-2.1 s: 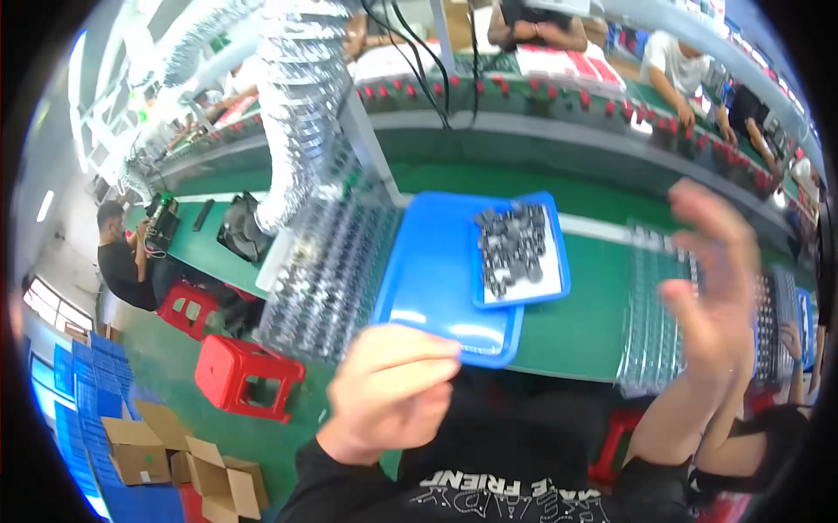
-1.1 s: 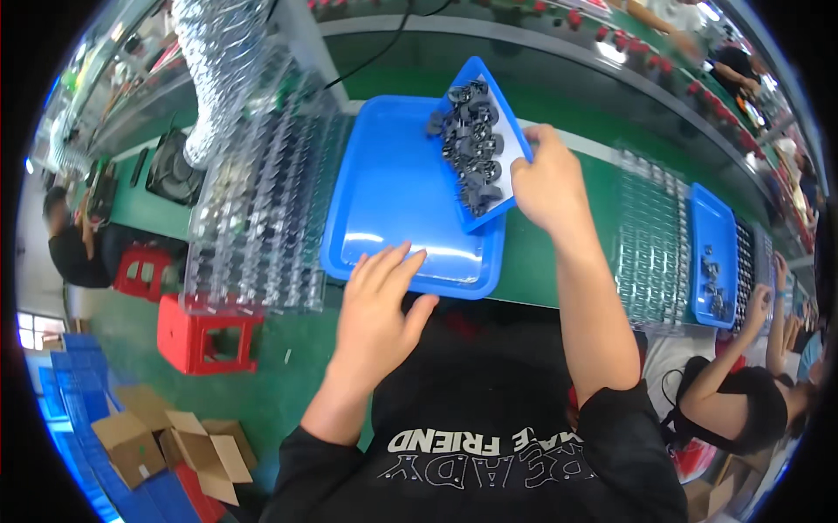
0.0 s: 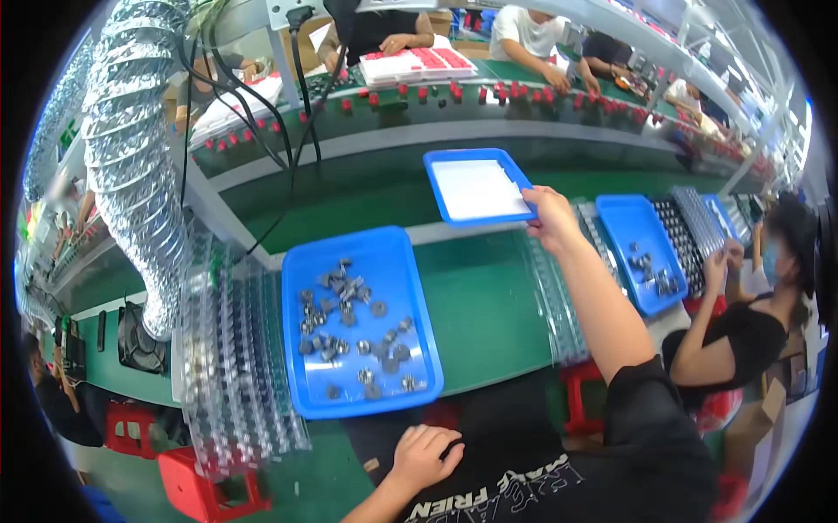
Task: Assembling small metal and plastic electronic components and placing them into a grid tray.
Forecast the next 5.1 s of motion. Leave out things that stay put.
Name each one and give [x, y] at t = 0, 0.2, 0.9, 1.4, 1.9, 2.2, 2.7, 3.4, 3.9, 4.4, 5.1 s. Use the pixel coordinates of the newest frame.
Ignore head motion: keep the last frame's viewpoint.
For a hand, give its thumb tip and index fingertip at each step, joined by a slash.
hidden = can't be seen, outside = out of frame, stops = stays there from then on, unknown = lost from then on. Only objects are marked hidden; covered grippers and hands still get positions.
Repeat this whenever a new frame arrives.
small blue tray with white liner: [478, 187] [447, 147] [434, 112] [495, 122] stops
black plastic grid tray: hidden hidden hidden hidden [656, 464] [650, 458] [652, 460] [674, 479] [709, 499] [722, 440] [475, 297]
left hand: [457, 444]/[451, 431] [444, 417]/[433, 400] [396, 371]/[392, 355] [423, 403]/[436, 395] [427, 394]/[417, 392] [433, 386]/[420, 376] [394, 415]/[395, 382] [388, 403]/[381, 376] [403, 398]/[400, 374] [520, 464]/[531, 411] [458, 407]/[465, 371]
right hand: [522, 190]/[519, 192] [477, 152]/[476, 158] [447, 127]/[449, 128] [404, 252]/[403, 213] [586, 506]/[586, 510] [639, 494]/[634, 505] [642, 501]/[640, 504] [669, 515]/[665, 517] outside [675, 506]/[695, 486] [532, 358]/[549, 332]

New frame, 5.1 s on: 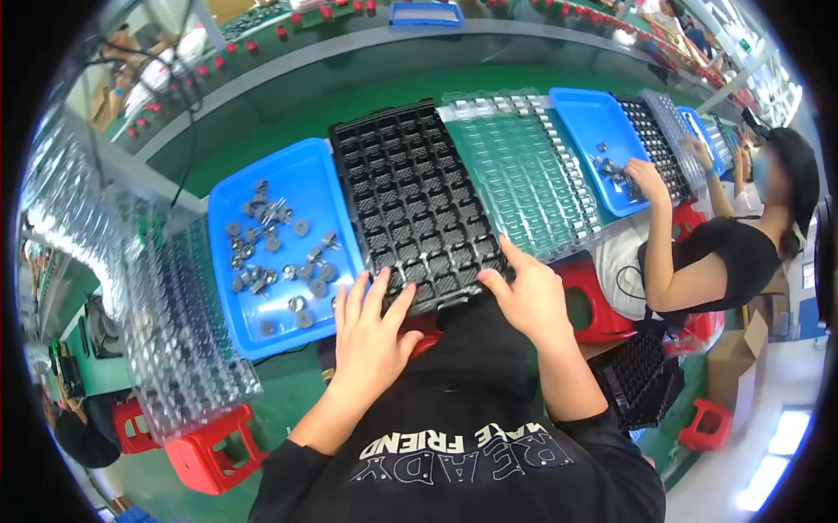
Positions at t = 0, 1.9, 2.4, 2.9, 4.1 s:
left hand: [410, 333]/[411, 291] [303, 425]/[300, 412] [314, 384]/[318, 376] [362, 376]/[362, 367] [350, 273]/[347, 234]
right hand: [489, 272]/[508, 241] [640, 324]/[637, 322] [513, 326]/[514, 331] [581, 228]/[593, 226] [415, 257]/[409, 231]

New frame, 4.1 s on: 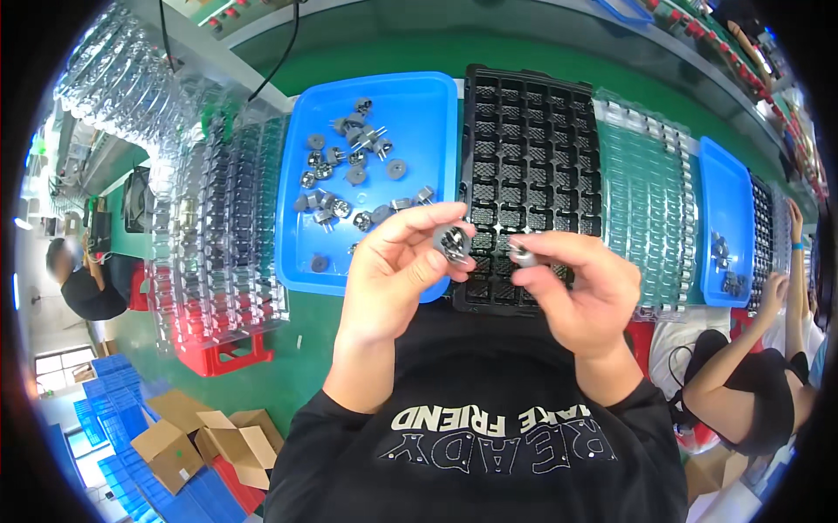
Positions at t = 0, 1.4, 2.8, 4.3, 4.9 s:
round grey plug base: [452, 242] [585, 96] stops
round grey plug base: hidden hidden [424, 198] [469, 263] [492, 269]
small silver metal insert: hidden hidden [639, 109] [476, 267] [502, 272]
left hand: [443, 259]/[453, 208] [402, 183]/[403, 155] [414, 211]/[424, 172] [446, 241]/[479, 256] [477, 242]/[508, 262]
right hand: [519, 269]/[528, 241] [588, 102]/[584, 94] [627, 107]/[631, 100] [487, 278]/[487, 253] [505, 286]/[517, 258]

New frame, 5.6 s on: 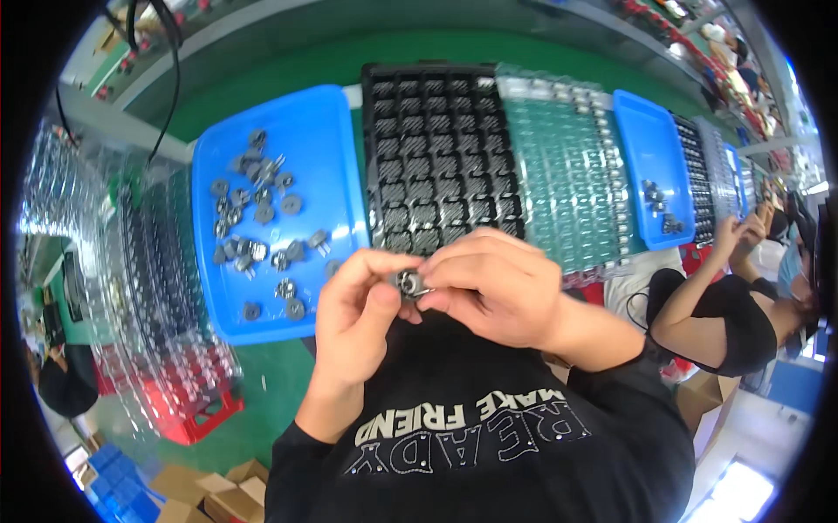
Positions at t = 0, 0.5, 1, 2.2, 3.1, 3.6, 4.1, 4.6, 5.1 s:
round grey plug base: [409, 282] [440, 158] [459, 87] stops
round grey plug base: hidden hidden hidden hidden [379, 270] [422, 252] [423, 266] [417, 271] [419, 157]
small silver metal insert: hidden hidden hidden [558, 172] [402, 280] [468, 262] [442, 272] [435, 278] hidden
left hand: [392, 286]/[411, 264] [389, 284]/[388, 244] [437, 332]/[434, 308] [307, 242]/[300, 214] [389, 283]/[396, 230] [420, 274]/[412, 215] [414, 289]/[420, 233] [412, 291]/[417, 240] [348, 242]/[331, 197]
right hand: [427, 292]/[433, 277] [480, 81]/[479, 78] [523, 86]/[533, 83] [566, 171]/[566, 160] [405, 285]/[413, 269] [456, 275]/[471, 243] [432, 301]/[442, 257] [425, 302]/[436, 259] [445, 154]/[450, 152]

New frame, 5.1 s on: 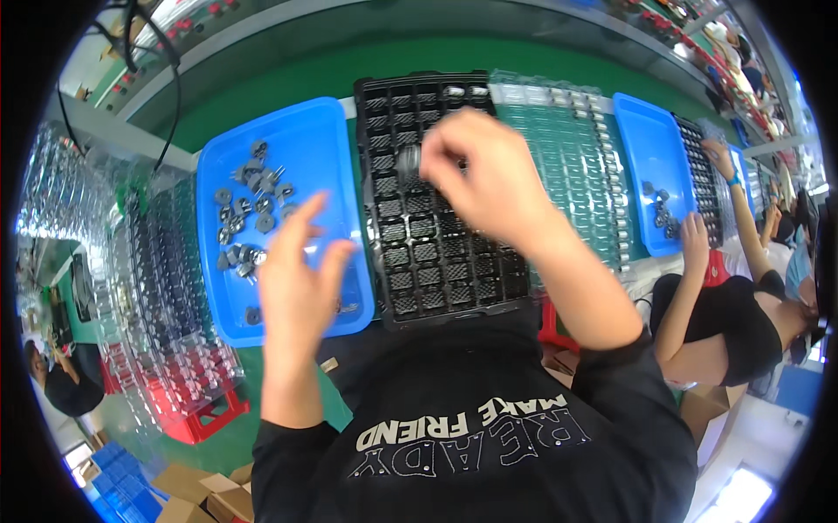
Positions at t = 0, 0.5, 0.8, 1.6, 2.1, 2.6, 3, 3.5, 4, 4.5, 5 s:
round grey plug base: [407, 162] [416, 114] [421, 93] stops
round grey plug base: hidden hidden [262, 232] [329, 252] [370, 263] [375, 271] [383, 283] [453, 129] [451, 109] stops
round grey plug base: hidden hidden hidden hidden hidden hidden hidden hidden [274, 267] [266, 234] [309, 236]
small silver metal insert: hidden hidden hidden [514, 131] [390, 269] [394, 277] [400, 285] hidden hidden hidden hidden
left hand: [341, 248]/[323, 203] [287, 232]/[283, 212] [264, 242]/[267, 224] [303, 259]/[316, 221] [375, 295]/[347, 215] [385, 306]/[357, 237] [395, 316]/[366, 253] [315, 262]/[299, 224] [289, 273]/[281, 249] [272, 240]/[267, 225] [310, 250]/[304, 208]
right hand: [434, 158]/[438, 156] [430, 90]/[431, 78] [545, 98]/[561, 98] [521, 129]/[515, 110] [392, 280]/[392, 244] [391, 293]/[397, 253] [400, 296]/[407, 266] [466, 138]/[468, 134] [480, 102]/[483, 95] [548, 93]/[558, 90] [538, 81]/[532, 81]

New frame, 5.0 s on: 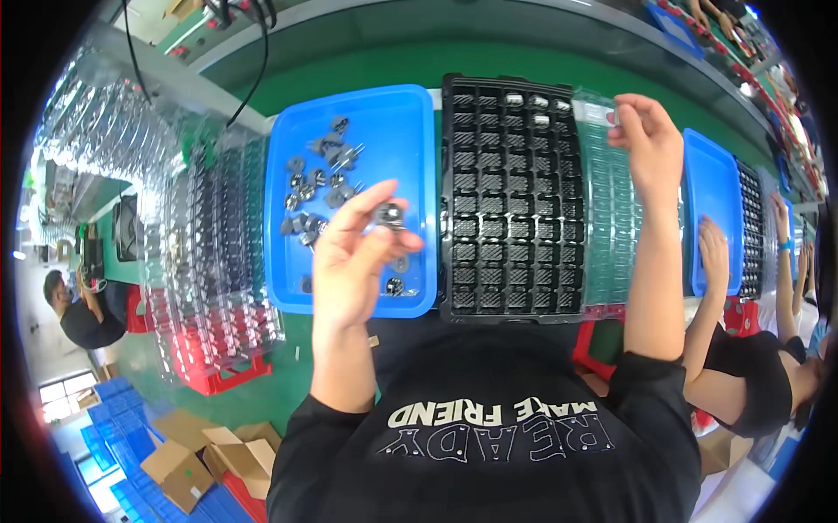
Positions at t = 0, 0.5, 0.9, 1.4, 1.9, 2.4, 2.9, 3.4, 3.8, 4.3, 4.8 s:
round grey plug base: [389, 216] [466, 259] [465, 277] [510, 184] [560, 124] stops
round grey plug base: hidden hidden hidden hidden hidden [333, 231] [426, 214] [470, 256] [470, 259] [479, 153] [481, 100]
small silver metal insert: [614, 119] [482, 270] [479, 283] hidden hidden hidden hidden hidden hidden hidden hidden
small silver metal insert: hidden hidden hidden hidden hidden [647, 138] [577, 164] [488, 266] [480, 257] hidden hidden
left hand: [389, 230]/[388, 188] [467, 277]/[474, 226] [466, 295]/[473, 249] [434, 268]/[427, 212] [352, 248]/[351, 239] [348, 234]/[338, 217] [417, 226]/[419, 180] [467, 274]/[472, 221] [471, 280]/[467, 233] [363, 199]/[359, 170] [339, 200]/[341, 179]
right hand: [619, 108]/[613, 106] [479, 282]/[492, 248] [482, 295]/[488, 272] [535, 189]/[542, 181] [607, 118]/[616, 112] [645, 146]/[651, 145] [587, 169]/[588, 152] [477, 279]/[488, 247] [481, 275]/[498, 260] [492, 96]/[486, 91] [632, 129]/[644, 131]

